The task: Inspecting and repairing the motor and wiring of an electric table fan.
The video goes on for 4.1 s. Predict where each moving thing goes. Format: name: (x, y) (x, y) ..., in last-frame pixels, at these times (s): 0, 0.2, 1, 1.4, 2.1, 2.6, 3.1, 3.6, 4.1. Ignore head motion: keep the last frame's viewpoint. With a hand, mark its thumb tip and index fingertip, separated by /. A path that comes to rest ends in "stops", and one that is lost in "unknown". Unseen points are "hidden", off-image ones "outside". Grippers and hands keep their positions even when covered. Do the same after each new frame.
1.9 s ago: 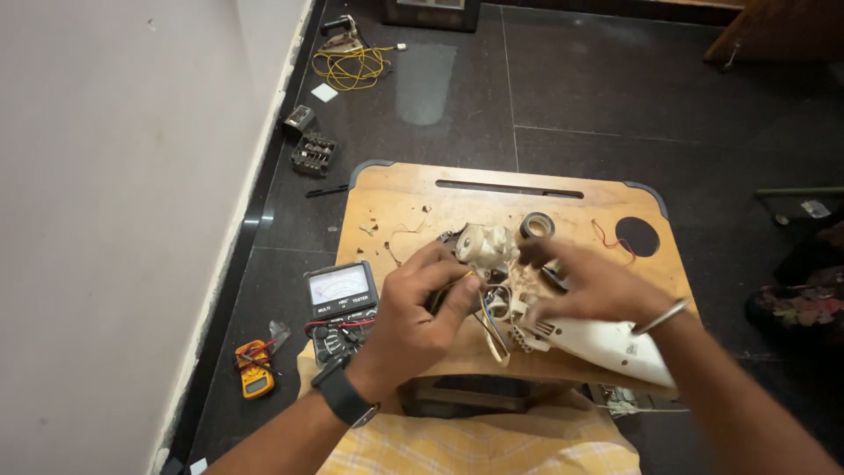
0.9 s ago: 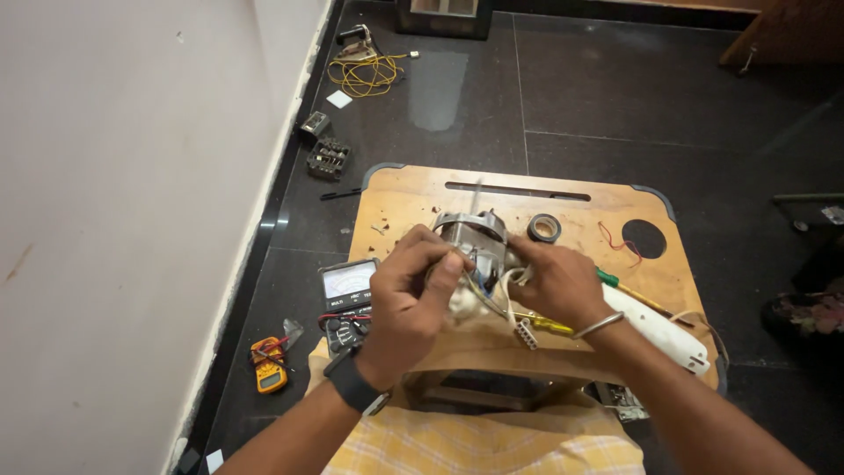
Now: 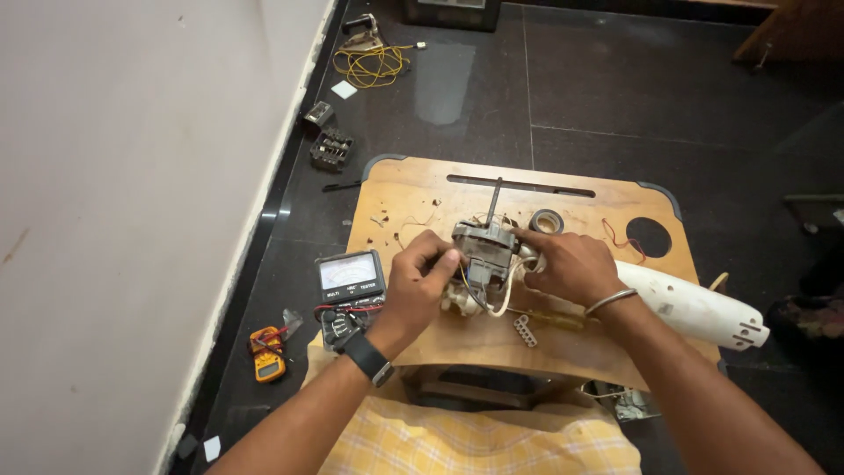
table fan motor with white stand: (508, 261) (508, 263) (505, 260) (499, 259) (525, 271) stops
box capacitor with wire leads: hidden hidden hidden hidden (474, 198) (479, 264) (440, 221) (427, 215) (444, 230)
yellow-handled screwdriver: (554, 318) (554, 318) (554, 318) (554, 318) (554, 318) (554, 318) (554, 318) (554, 318) (524, 316)
left hand: (456, 254)/(460, 264) (458, 274)/(462, 281) (456, 356)/(461, 346) (454, 350)/(452, 345) (463, 288)/(450, 279) (480, 288)/(469, 259) (458, 242)/(441, 213) (448, 228)/(422, 212) (463, 247)/(436, 224)
right hand: (529, 283)/(515, 233) (529, 282)/(518, 232) (530, 280)/(520, 236) (458, 221)/(472, 204) (475, 175)/(478, 213) (491, 254)/(492, 251) (558, 231)/(551, 212) (535, 303)/(542, 301) (541, 325)/(534, 317)

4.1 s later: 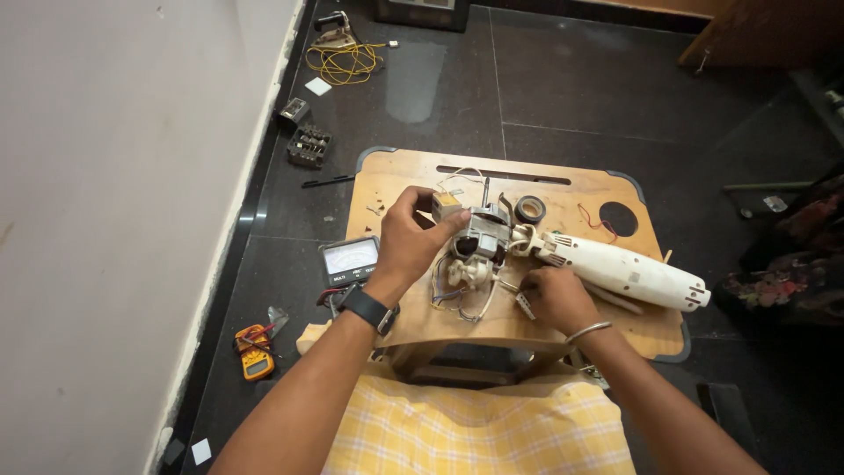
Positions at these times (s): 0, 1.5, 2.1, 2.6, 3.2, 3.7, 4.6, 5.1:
box capacitor with wire leads: (447, 205) (459, 222) (461, 230) (468, 234) (472, 230) (469, 225) (486, 243) (489, 249)
small white plastic connector strip: (525, 306) (525, 306) (525, 306) (519, 308) (524, 258) (522, 256) (520, 257) (515, 258)
left hand: (467, 218)/(438, 201) (475, 240)/(452, 210) (476, 247)/(452, 218) (482, 253)/(461, 219) (483, 229)/(471, 224) (453, 198)/(475, 238) (495, 267)/(493, 226) (498, 274)/(500, 230)
right hand: (530, 294)/(523, 288) (507, 310)/(514, 293) (521, 299)/(520, 289) (515, 313)/(525, 299) (534, 259)/(521, 253) (525, 260)/(523, 232) (525, 263)/(521, 240) (518, 258)/(517, 238)

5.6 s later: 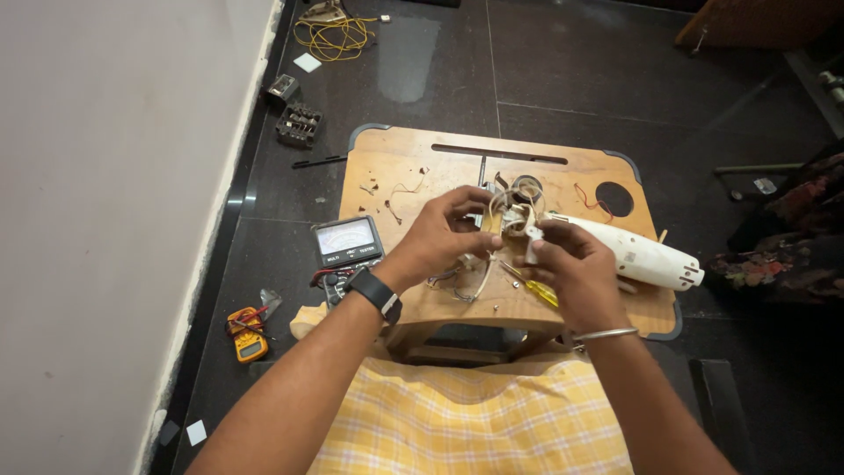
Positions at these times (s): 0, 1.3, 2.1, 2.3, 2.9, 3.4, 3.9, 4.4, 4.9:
table fan motor with white stand: (520, 218) (520, 218) (520, 218) (520, 218) (540, 214) (546, 204) (570, 199) (584, 197) (592, 189)
box capacitor with wire leads: (489, 227) (484, 219) (472, 211) (451, 203) (476, 208) (497, 212) (521, 165) (516, 161) (513, 151)
small white plastic connector strip: (533, 243) (506, 309) (529, 267) (521, 285) hidden hidden hidden (577, 202) (579, 175)
left hand: (498, 244)/(499, 204) (495, 237)/(490, 198) (491, 225)/(474, 208) (461, 205)/(457, 198) (468, 257)/(466, 231) (512, 223)/(502, 192) (544, 175)/(521, 161) (553, 160)/(533, 159) (547, 143)/(537, 149)
right hand: (538, 245)/(537, 227) (494, 310)/(500, 298) (524, 268)/(521, 259) (527, 271)/(523, 271) (501, 250)/(498, 249) (539, 206)/(532, 210) (563, 199)/(557, 178) (574, 212)/(570, 186) (584, 176)/(579, 162)

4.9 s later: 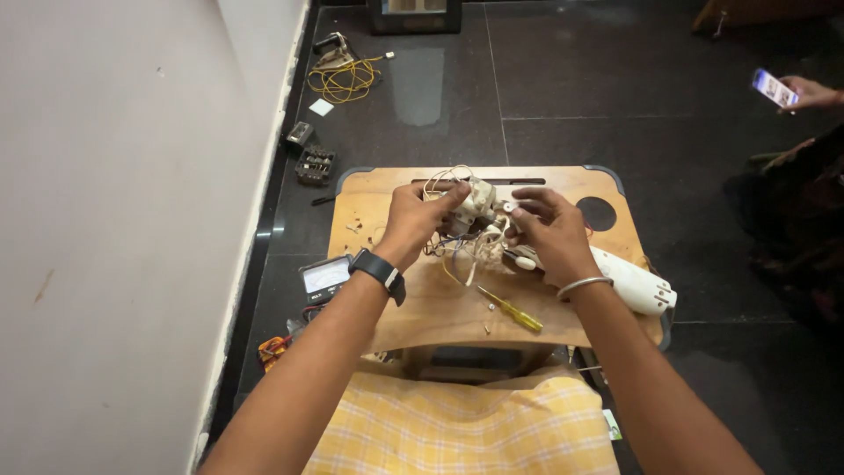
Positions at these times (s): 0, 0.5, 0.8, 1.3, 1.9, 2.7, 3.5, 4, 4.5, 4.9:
table fan motor with white stand: (496, 235) (496, 228) (496, 226) (495, 227) (498, 227) (502, 230) (491, 203) (492, 205) (502, 227) (491, 231)
box capacitor with wire leads: (438, 198) (436, 203) (437, 202) (436, 205) (440, 203) (436, 201) (457, 212) (467, 217) (518, 197) (502, 211)
small white plastic connector strip: (512, 211) (516, 197) (519, 202) (516, 192) (518, 187) (518, 194) (486, 230) (500, 230) (512, 230) (522, 230)
left hand: (465, 189)/(466, 191) (438, 168)/(446, 183) (441, 166)/(445, 183) (438, 166)/(445, 182) (441, 169)/(448, 184) (417, 165)/(446, 184) (446, 176)/(462, 194) (456, 179)/(474, 193) (485, 200)/(471, 193) (486, 222)/(467, 190)
right hand: (515, 212)/(513, 197) (517, 205)/(522, 188) (514, 206)/(512, 197) (513, 200)/(512, 183) (521, 187)/(521, 178) (525, 185)/(522, 176) (485, 226)/(477, 215) (472, 221)/(473, 227) (522, 194)/(528, 210) (516, 204)/(510, 218)

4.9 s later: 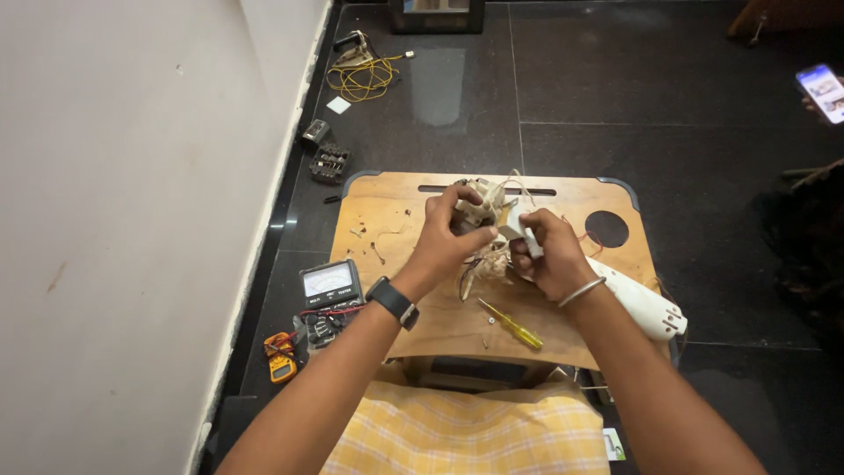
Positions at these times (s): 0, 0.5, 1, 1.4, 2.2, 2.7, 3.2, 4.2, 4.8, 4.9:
box capacitor with wire leads: (512, 222) (579, 192) (566, 191) (557, 190) (552, 189) (540, 189) (528, 202) (505, 171) (489, 186) (489, 187)
small white plastic connector strip: (531, 243) (580, 226) (572, 227) (566, 225) (563, 224) (556, 219) (549, 215) hidden hidden hidden
left hand: (493, 234)/(475, 200) (497, 237)/(471, 183) (475, 223)/(472, 172) (473, 221)/(475, 168) (465, 233)/(476, 164) (481, 222)/(475, 164) (497, 213)/(478, 178) (497, 208)/(473, 157) (484, 204)/(479, 183) (482, 205)/(480, 178)
right hand: (526, 215)/(520, 229) (597, 198)/(574, 200) (573, 191)/(562, 200) (564, 189)/(554, 197) (557, 189)/(553, 197) (537, 197)/(543, 197) (518, 197)/(540, 194) (518, 177)/(497, 154) (505, 188)/(477, 174) (507, 191)/(474, 177)

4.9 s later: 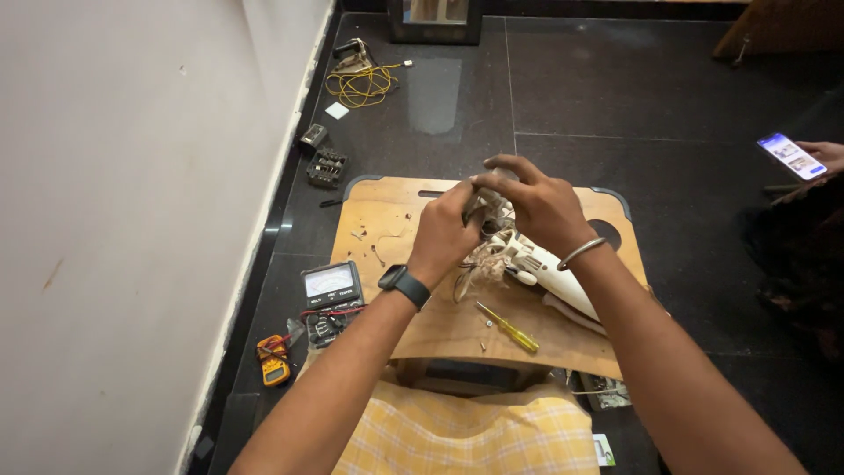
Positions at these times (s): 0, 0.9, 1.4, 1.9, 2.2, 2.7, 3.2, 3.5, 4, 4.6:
box capacitor with wire leads: (491, 191) (488, 191) (492, 190) (513, 190) (512, 193) (510, 193) (509, 195) (508, 196) (514, 193) (522, 193)
left hand: (483, 209)/(482, 182) (498, 207)/(480, 172) (495, 213)/(478, 177) (494, 212)/(485, 182) (492, 212)/(489, 191) (489, 214)/(492, 190) (490, 215)/(492, 190) (490, 212)/(495, 191) (496, 190)/(514, 163) (520, 194)/(520, 179)
right hand: (508, 195)/(476, 181) (503, 191)/(476, 180) (506, 192)/(487, 172) (509, 208)/(502, 172) (508, 210)/(505, 174) (507, 209)/(502, 174) (510, 210)/(501, 176) (510, 210)/(502, 178) (514, 209)/(505, 177) (526, 209)/(542, 162)

